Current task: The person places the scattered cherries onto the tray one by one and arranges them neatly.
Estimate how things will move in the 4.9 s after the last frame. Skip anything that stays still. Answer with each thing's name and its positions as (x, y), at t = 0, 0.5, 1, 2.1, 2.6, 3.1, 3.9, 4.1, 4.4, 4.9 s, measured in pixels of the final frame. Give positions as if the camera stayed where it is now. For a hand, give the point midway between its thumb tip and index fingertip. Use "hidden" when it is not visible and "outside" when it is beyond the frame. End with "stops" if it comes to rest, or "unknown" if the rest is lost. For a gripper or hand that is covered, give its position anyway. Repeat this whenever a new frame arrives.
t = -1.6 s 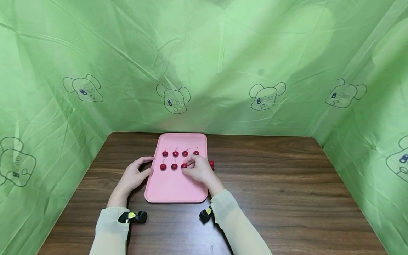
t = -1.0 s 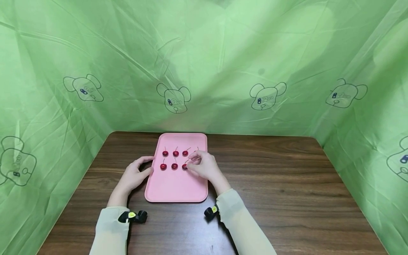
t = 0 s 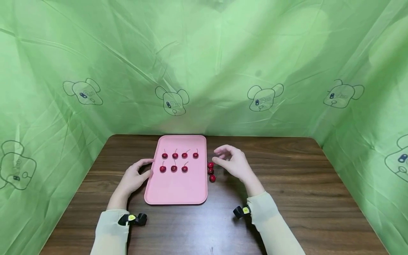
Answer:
bright red cherry with stem: (212, 178) (212, 178) (212, 178) (213, 177) (213, 177) (215, 176) (216, 174) (217, 174) stops
right hand: (213, 157) (223, 164) (219, 174) (212, 178) (211, 180) (213, 179) (215, 177) (215, 177) stops

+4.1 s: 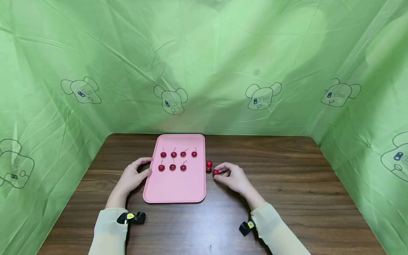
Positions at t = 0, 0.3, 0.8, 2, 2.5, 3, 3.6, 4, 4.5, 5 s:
bright red cherry with stem: (215, 172) (216, 171) (217, 171) (205, 154) (195, 158) (195, 163) (194, 167) stops
right hand: (214, 175) (215, 174) (216, 173) (203, 156) (195, 160) (193, 165) (192, 168) (193, 167) (204, 160) (210, 161)

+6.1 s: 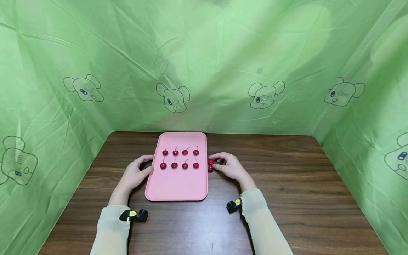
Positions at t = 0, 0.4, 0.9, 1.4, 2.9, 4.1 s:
bright red cherry with stem: (211, 161) (210, 162) (210, 162) (211, 161) (182, 165) (159, 182)
right hand: (210, 163) (209, 163) (209, 163) (209, 162) (179, 167) (156, 183)

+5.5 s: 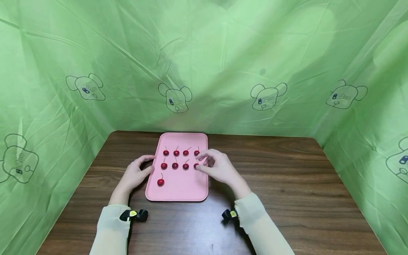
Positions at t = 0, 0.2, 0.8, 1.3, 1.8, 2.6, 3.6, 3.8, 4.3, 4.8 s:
dark red cherry with stem: (212, 173) (212, 173) (212, 173) (212, 172) (212, 173) (212, 173) (212, 172) (213, 171) (214, 166) (205, 162)
right hand: (196, 164) (206, 162) (214, 165) (212, 171) (211, 174) (211, 174) (211, 174) (212, 173) (211, 169) (203, 164)

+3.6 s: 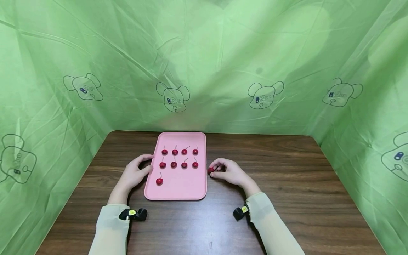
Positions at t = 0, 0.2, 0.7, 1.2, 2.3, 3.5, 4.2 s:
dark red cherry with stem: (210, 171) (211, 170) (212, 165) (203, 161) (174, 178) (172, 182) (172, 183)
right hand: (209, 173) (210, 172) (210, 168) (201, 163) (172, 181) (169, 185) (173, 188)

